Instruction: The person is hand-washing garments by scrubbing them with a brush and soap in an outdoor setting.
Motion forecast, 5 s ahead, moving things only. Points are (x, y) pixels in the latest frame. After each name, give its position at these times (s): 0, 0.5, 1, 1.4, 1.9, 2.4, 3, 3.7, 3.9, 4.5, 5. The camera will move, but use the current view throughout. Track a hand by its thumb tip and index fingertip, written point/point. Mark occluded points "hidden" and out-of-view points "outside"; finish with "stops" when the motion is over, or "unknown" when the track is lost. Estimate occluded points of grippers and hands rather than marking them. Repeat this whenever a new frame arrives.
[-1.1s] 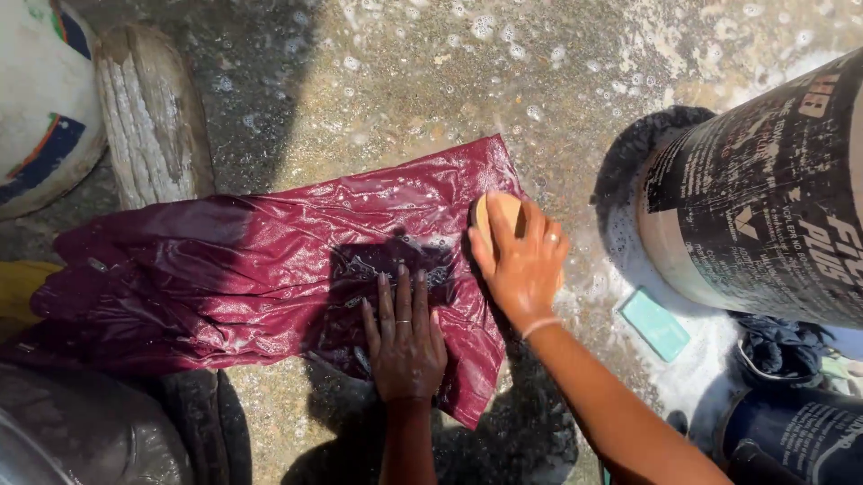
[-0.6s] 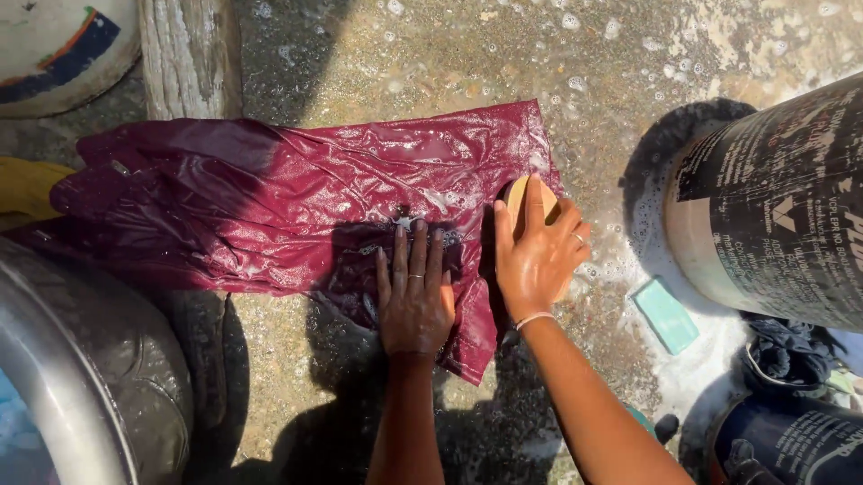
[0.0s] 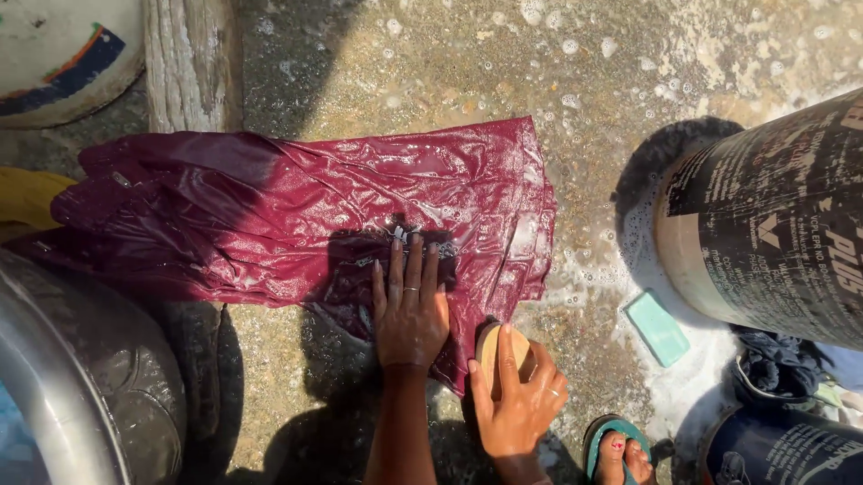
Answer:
maroon garment: (313, 222) (313, 222) (313, 222) (313, 222) (313, 222) (313, 222) (313, 222) (313, 222) (301, 237) (305, 223) (321, 209)
wooden scrub brush: (504, 360) (510, 329) (520, 239) (501, 248) (515, 150) (526, 110) (507, 237) (525, 248) (599, 188) (484, 246) (479, 236)
left hand: (440, 289)/(430, 246) (440, 289)/(430, 249) (438, 291)/(429, 248) (438, 295)/(429, 251) (436, 293)/(426, 252) (436, 295)/(427, 255) (437, 290)/(426, 249) (435, 290)/(428, 257) (455, 253)/(449, 242) (433, 252)/(417, 210) (431, 255)/(418, 210)
right hand: (474, 328)/(507, 290) (490, 304)/(508, 264) (499, 250)/(514, 210) (490, 249)/(505, 208) (492, 190)/(509, 148) (497, 156)/(521, 115) (487, 254)/(513, 218) (496, 259)/(526, 227) (591, 162)/(624, 143) (465, 229)/(496, 189) (455, 230)/(480, 191)

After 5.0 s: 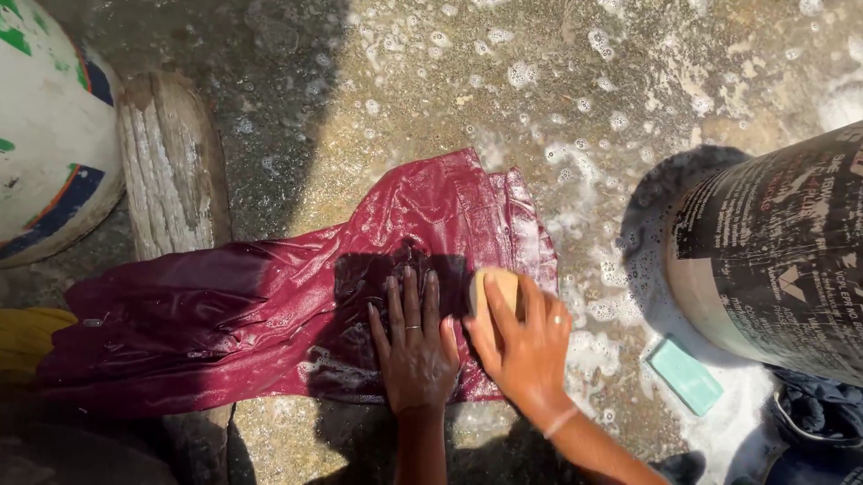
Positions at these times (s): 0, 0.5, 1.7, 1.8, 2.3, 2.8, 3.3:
maroon garment: (313, 310) (313, 310) (313, 310) (313, 310) (313, 310) (313, 310) (374, 478)
wooden scrub brush: (496, 302) (489, 236) (518, 320) (517, 357) (512, 326) (567, 405) (621, 271)
right hand: (470, 297)/(493, 255) (464, 250)/(486, 208) (496, 321)/(517, 279) (495, 334)/(514, 291) (496, 323)/(510, 280) (542, 410)/(562, 373) (608, 276)/(648, 257)

